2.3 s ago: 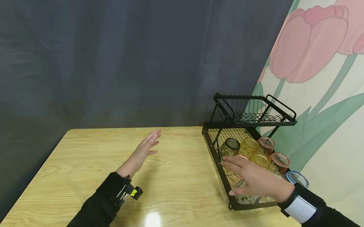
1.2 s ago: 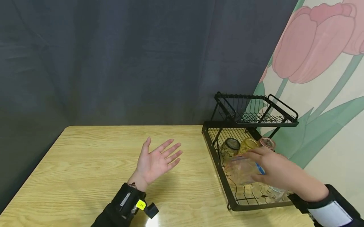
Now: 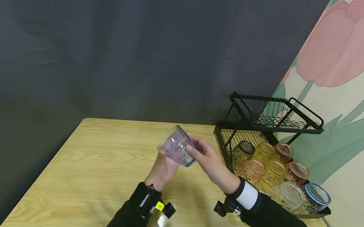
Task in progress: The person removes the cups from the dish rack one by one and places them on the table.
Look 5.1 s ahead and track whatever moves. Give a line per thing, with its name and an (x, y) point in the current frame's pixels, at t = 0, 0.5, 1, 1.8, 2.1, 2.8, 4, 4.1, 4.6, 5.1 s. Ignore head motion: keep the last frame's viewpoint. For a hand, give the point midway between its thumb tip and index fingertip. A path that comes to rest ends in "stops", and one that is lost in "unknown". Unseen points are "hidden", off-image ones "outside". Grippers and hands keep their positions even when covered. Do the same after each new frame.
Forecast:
blue transparent cup: (179, 147) (164, 141) (131, 138) (107, 141) stops
pink transparent cup: (251, 172) (251, 172) (251, 172) (253, 172) (251, 170) (251, 169) (226, 137) (223, 136) (201, 140) (195, 144)
left hand: (176, 139) (167, 134) (136, 133) (109, 135) (109, 136) (107, 131) (150, 120) (158, 120) (184, 134) (187, 138)
right hand: (190, 142) (193, 144) (219, 151) (252, 160) (253, 163) (253, 166) (233, 132) (230, 131) (207, 131) (198, 133)

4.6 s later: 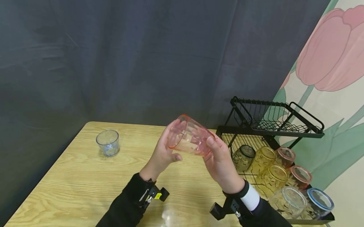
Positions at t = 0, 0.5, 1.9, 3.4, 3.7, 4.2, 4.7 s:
pink transparent cup: (191, 136) (181, 139) (139, 127) (138, 143) stops
left hand: (183, 135) (185, 139) (146, 127) (143, 142) (144, 143) (138, 141) (137, 135)
right hand: (206, 133) (196, 135) (220, 134) (247, 151) (246, 154) (247, 154) (250, 149)

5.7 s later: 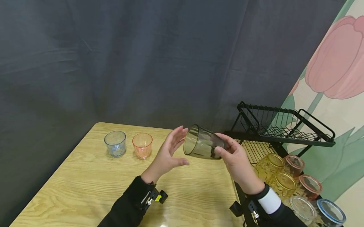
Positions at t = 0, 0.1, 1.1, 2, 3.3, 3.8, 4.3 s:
dark gray transparent cup: (203, 143) (201, 143) (182, 140) (170, 143) (168, 148) stops
yellow transparent cup: (270, 165) (270, 165) (270, 165) (270, 165) (260, 164) (254, 160) (235, 150)
left hand: (188, 141) (190, 142) (183, 135) (175, 139) (173, 145) (172, 140) (193, 141)
right hand: (218, 141) (216, 141) (203, 143) (255, 148) (269, 165) (266, 155) (247, 145)

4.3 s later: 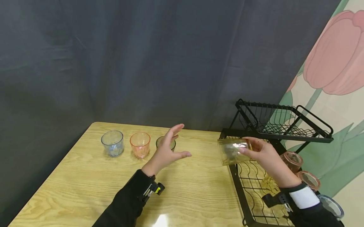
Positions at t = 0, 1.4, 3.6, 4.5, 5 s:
yellow transparent cup: (234, 151) (201, 146) (191, 150) stops
yellow transparent cup: (271, 184) (271, 184) (274, 182) (253, 166) (222, 145)
left hand: (191, 140) (209, 150) (196, 150) (201, 138) (206, 142)
right hand: (245, 143) (217, 142) (280, 181) (262, 160) (240, 147)

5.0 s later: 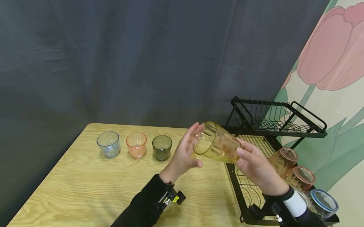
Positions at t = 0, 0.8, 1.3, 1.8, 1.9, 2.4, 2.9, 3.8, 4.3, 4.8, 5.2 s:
yellow transparent cup: (217, 143) (194, 146) (178, 146) (140, 147) (132, 148) (107, 158) (106, 170) (101, 168) stops
clear colorless cup: (301, 200) (301, 200) (301, 200) (301, 200) (301, 200) (301, 200) (279, 195) (276, 189) (255, 167) (220, 161) (202, 157)
left hand: (202, 140) (201, 144) (186, 146) (148, 147) (140, 148) (111, 157) (110, 167) (95, 160) (102, 147) (143, 151) (177, 153)
right hand: (235, 144) (214, 147) (215, 148) (248, 160) (256, 163) (287, 183) (288, 197) (286, 188) (273, 171) unknown

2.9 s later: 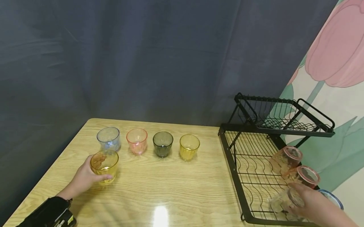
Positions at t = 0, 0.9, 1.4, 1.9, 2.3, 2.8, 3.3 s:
yellow transparent cup: (105, 166) (100, 165) (95, 166) stops
clear colorless cup: (286, 201) (283, 196) (262, 176) (237, 171) (200, 164) (187, 169) (185, 164)
left hand: (110, 164) (95, 156) (101, 143) (142, 148) (176, 152) (197, 162) (197, 162)
right hand: (291, 197) (289, 188) (277, 171) unknown

